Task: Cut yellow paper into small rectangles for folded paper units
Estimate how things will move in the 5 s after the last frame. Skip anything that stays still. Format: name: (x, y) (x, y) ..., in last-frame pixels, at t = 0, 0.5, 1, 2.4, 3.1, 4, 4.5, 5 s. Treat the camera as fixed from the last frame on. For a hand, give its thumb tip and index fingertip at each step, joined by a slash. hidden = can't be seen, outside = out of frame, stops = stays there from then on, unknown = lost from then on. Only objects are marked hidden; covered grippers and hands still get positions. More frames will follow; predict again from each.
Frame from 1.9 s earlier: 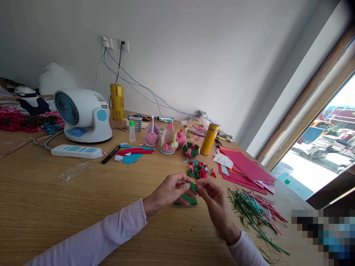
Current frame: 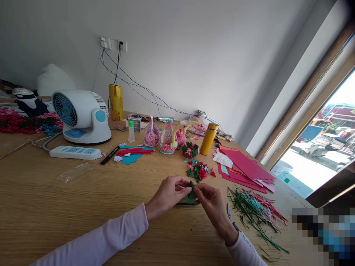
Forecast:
right hand: (193, 188)/(189, 191) (193, 187)/(190, 190) (190, 191)/(188, 191) (192, 191)/(187, 189) (196, 190)/(195, 180) (196, 192)/(194, 190) stops

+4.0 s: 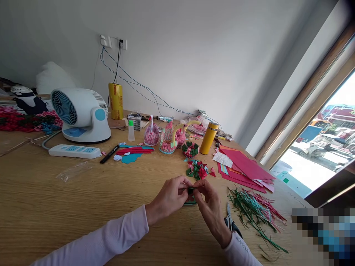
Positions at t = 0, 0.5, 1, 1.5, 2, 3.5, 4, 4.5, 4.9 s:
small green folded paper unit: (190, 191) (191, 190) (191, 187) (192, 187) (192, 186) (185, 199) (178, 209) (199, 180) hidden
stack of green paper rectangles: (189, 202) (189, 202) (189, 202) (189, 202) (189, 202) (189, 202) (189, 202) (189, 202) (184, 195)
left hand: (188, 193)/(194, 189) (195, 188)/(190, 189) (193, 183)/(191, 187) (195, 185)/(191, 193) (197, 191)/(196, 197) (188, 199)/(185, 206) (178, 208)/(173, 215) (173, 197)/(170, 207) (185, 209)/(183, 186)
right hand: (195, 191)/(194, 189) (195, 189)/(192, 187) (194, 186)/(194, 187) (195, 185)/(196, 182) (194, 186)/(193, 187) (187, 196)/(187, 201) (180, 211)/(182, 220) (202, 176)/(195, 180) (197, 189)/(194, 184)

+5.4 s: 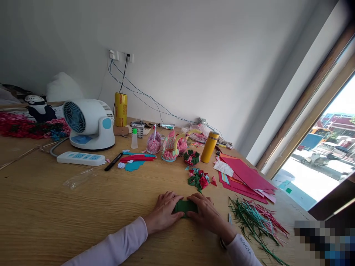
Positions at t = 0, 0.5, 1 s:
stack of green paper rectangles: (185, 207) (179, 215) (182, 220)
left hand: (183, 214)/(185, 199) (179, 225)/(182, 210) (174, 226)/(182, 211)
right hand: (189, 213)/(186, 201) (186, 224)/(188, 216) (191, 226)/(187, 214)

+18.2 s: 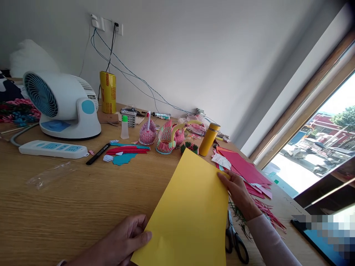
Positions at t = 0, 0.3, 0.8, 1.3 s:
yellow paper sheet: (187, 211) (196, 205) (200, 211) (199, 203)
left hand: (160, 235)/(153, 240) (172, 225)/(163, 231) (183, 193)/(180, 198) (178, 192)/(175, 197)
right hand: (220, 174)/(218, 175) (224, 185)/(217, 182) (223, 194)/(216, 191) (219, 192)/(213, 190)

